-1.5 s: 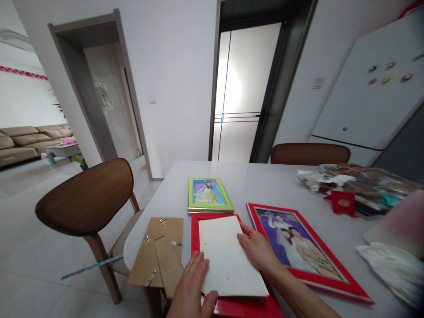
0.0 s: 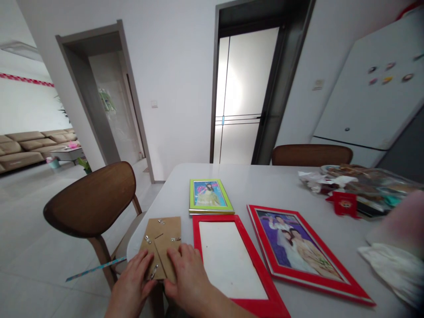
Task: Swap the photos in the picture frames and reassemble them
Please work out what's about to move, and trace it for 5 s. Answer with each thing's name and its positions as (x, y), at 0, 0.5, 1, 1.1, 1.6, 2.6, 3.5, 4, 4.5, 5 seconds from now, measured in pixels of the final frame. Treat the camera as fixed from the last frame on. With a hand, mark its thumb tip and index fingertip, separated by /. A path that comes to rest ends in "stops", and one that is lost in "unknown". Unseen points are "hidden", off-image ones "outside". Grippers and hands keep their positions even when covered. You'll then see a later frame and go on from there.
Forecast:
red picture frame: (231, 260) (231, 260) (231, 260) (231, 260) (230, 258) (230, 261) (229, 260) (228, 259) (237, 247) (290, 229)
photo of couple with red dress: (229, 258) hidden hidden hidden hidden hidden hidden hidden hidden (290, 227)
brown backing board of red frame: (162, 247) (228, 253) (229, 253) (229, 253) (230, 253) (228, 254) (226, 257) (226, 256) (241, 244) hidden
left hand: (151, 276)/(155, 255) (224, 295)/(223, 268) (229, 307)/(226, 275) outside/(227, 282) outside/(222, 298) outside/(221, 299) outside/(219, 300) outside/(222, 295) (237, 304)/(234, 286) (269, 258)/(244, 227)
right hand: (168, 284)/(168, 253) (256, 287)/(244, 263) (256, 293)/(244, 269) (253, 292)/(242, 269) (250, 252)/(241, 250) (237, 306)/(225, 303) (215, 237)/(209, 237) (216, 219)/(217, 223) (259, 252)/(247, 248) unknown

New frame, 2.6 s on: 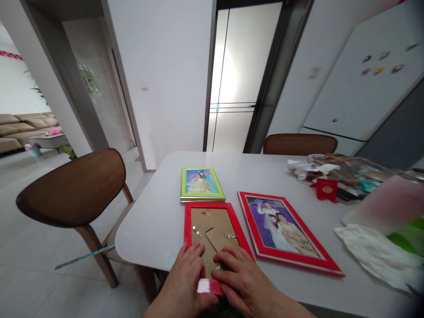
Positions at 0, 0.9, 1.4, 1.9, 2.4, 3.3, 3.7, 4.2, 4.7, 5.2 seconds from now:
red picture frame: (219, 246) (218, 245) (217, 244) (225, 233) (278, 214) (272, 208) (276, 213) stops
photo of couple with red dress: hidden hidden hidden hidden (279, 212) (269, 207) (275, 212) stops
brown backing board of red frame: (217, 241) (216, 244) (215, 242) (224, 230) hidden hidden hidden hidden hidden hidden
green picture frame: (201, 183) (201, 183) (201, 183) (201, 183) (201, 183) (201, 183) (198, 187) (216, 212) (219, 249) (207, 246)
photo of woman in yellow dress: (201, 182) (201, 182) (201, 182) (201, 182) (201, 182) (201, 182) (198, 186) (220, 211) hidden hidden
brown backing board of green frame: hidden hidden hidden hidden hidden hidden hidden hidden (218, 244) (207, 243)
left hand: (213, 308)/(208, 281) (211, 310)/(206, 282) (214, 308)/(209, 277) (223, 286)/(221, 269) (257, 242)/(234, 213) (239, 229)/(229, 206) (190, 210)/(190, 208) (209, 239)/(202, 219) (247, 311)/(257, 288) (183, 253)/(181, 230)
right hand: (223, 287)/(212, 285) (204, 224)/(199, 223) (206, 207)/(207, 210) (247, 237)/(236, 233) unknown

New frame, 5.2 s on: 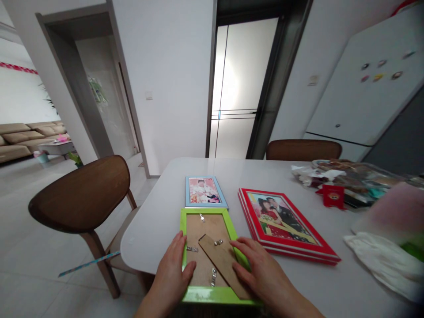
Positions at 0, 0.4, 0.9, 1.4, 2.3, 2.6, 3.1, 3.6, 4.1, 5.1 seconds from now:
green picture frame: (212, 253) (211, 251) (211, 252) (210, 252) (211, 253) (213, 262) (214, 253) (221, 248) (221, 248) (214, 251)
photo of woman in yellow dress: hidden hidden hidden hidden hidden hidden (209, 247) (212, 242) (176, 238) (197, 248)
brown backing board of green frame: (211, 250) (209, 248) (209, 249) (208, 249) (209, 249) (204, 240) (149, 247) (147, 256) stops
left hand: (188, 260)/(186, 236) (186, 260)/(184, 237) (185, 261)/(185, 235) (185, 262)/(183, 236) (187, 260)/(184, 235) (193, 243)/(194, 233) (138, 245)/(140, 240) (222, 289)/(207, 244) (173, 247)/(166, 229) (182, 266)/(182, 257)
right hand: (236, 262)/(226, 244) (213, 279)/(206, 278) (203, 266)/(198, 262) (199, 226)/(199, 228) (219, 266)/(212, 245) (213, 253)/(207, 235) (242, 254)/(238, 234) (240, 240)/(242, 218) (240, 241)/(242, 215) unknown

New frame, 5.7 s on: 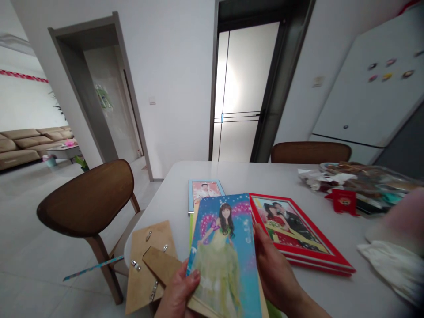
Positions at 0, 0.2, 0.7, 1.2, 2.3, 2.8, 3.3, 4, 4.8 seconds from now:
photo of woman in yellow dress: (225, 254) (249, 264) (235, 264) (228, 263) (220, 258) hidden hidden hidden hidden
brown backing board of green frame: (153, 262) (153, 262) (153, 262) (153, 262) (158, 236) (224, 256) stops
left hand: (202, 273)/(208, 257) (224, 291)/(233, 279) (203, 288)/(202, 263) (215, 308)/(217, 273) (144, 272)/(153, 252) (219, 298)/(229, 276) outside/(223, 284) outside/(214, 301) outside/(214, 303)
right hand: (246, 227)/(223, 226) (232, 233)/(215, 235) (240, 232)/(241, 229) (231, 232)/(227, 228) (211, 262)/(205, 243) (254, 297)/(242, 260) (257, 308)/(241, 268) (234, 251)/(234, 262) (241, 243)/(236, 247)

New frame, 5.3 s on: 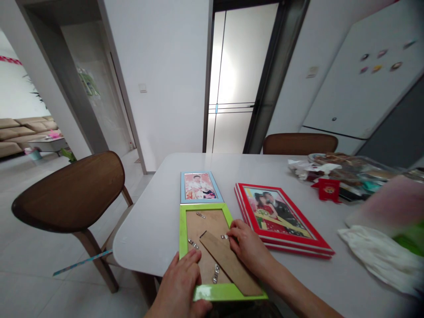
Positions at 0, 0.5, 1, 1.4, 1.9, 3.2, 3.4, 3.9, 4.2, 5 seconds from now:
green picture frame: (212, 247) (210, 248) (211, 248) (212, 248) (212, 249) (258, 213) (275, 202) (276, 209) stops
photo of woman in yellow dress: hidden hidden hidden hidden hidden (263, 212) (274, 200) (275, 208) (277, 210) (277, 210)
light blue picture frame: (200, 186) (200, 186) (200, 186) (200, 186) (200, 186) (200, 186) (200, 186) (200, 186) (200, 191) (190, 228)
left hand: (203, 313)/(203, 289) (202, 309)/(202, 290) (203, 312)/(202, 288) (204, 314)/(202, 290) (204, 316)/(202, 290) (264, 249)/(226, 207) (274, 239)/(249, 205) (237, 218)/(231, 202) (210, 221)/(207, 207) (184, 249)/(167, 224)
right hand: (229, 235)/(226, 241) (221, 285)/(210, 284) (211, 265)/(201, 260) (195, 249)/(193, 251) (197, 236)/(194, 239) (275, 210)/(265, 196) (291, 198)/(281, 186) (295, 200)/(289, 191) (231, 231)/(224, 214) (207, 246)/(206, 221)

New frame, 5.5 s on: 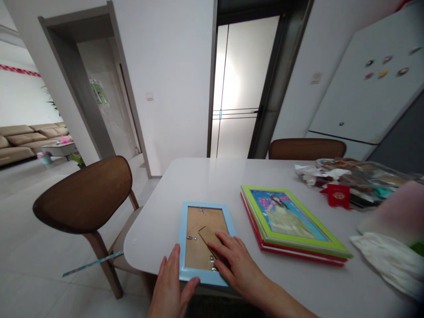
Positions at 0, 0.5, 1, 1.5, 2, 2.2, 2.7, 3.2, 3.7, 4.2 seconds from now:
pink photo with paper insert: hidden hidden hidden hidden hidden hidden hidden (205, 234) (208, 234) (190, 216)
brown backing board of blue frame: (208, 238) (207, 237) (209, 237) (208, 240) (210, 238) (210, 240) (203, 233) (155, 235) (151, 239) (146, 239)
left hand: (189, 276)/(182, 248) (206, 287)/(203, 264) (207, 286)/(201, 277) (206, 286)/(199, 277) (205, 283)/(199, 275) (203, 281)/(198, 274) (197, 269)/(195, 251) (143, 241)/(142, 230) (160, 244)/(156, 227) (187, 240)/(187, 218)
right hand: (218, 261)/(207, 245) (211, 265)/(206, 267) (190, 234)/(190, 236) (203, 219)/(197, 216) (229, 232)/(222, 231) (226, 230)/(220, 226) (217, 250)/(212, 231) (220, 235)/(217, 221) (233, 232)/(231, 213) (231, 233)/(231, 213)

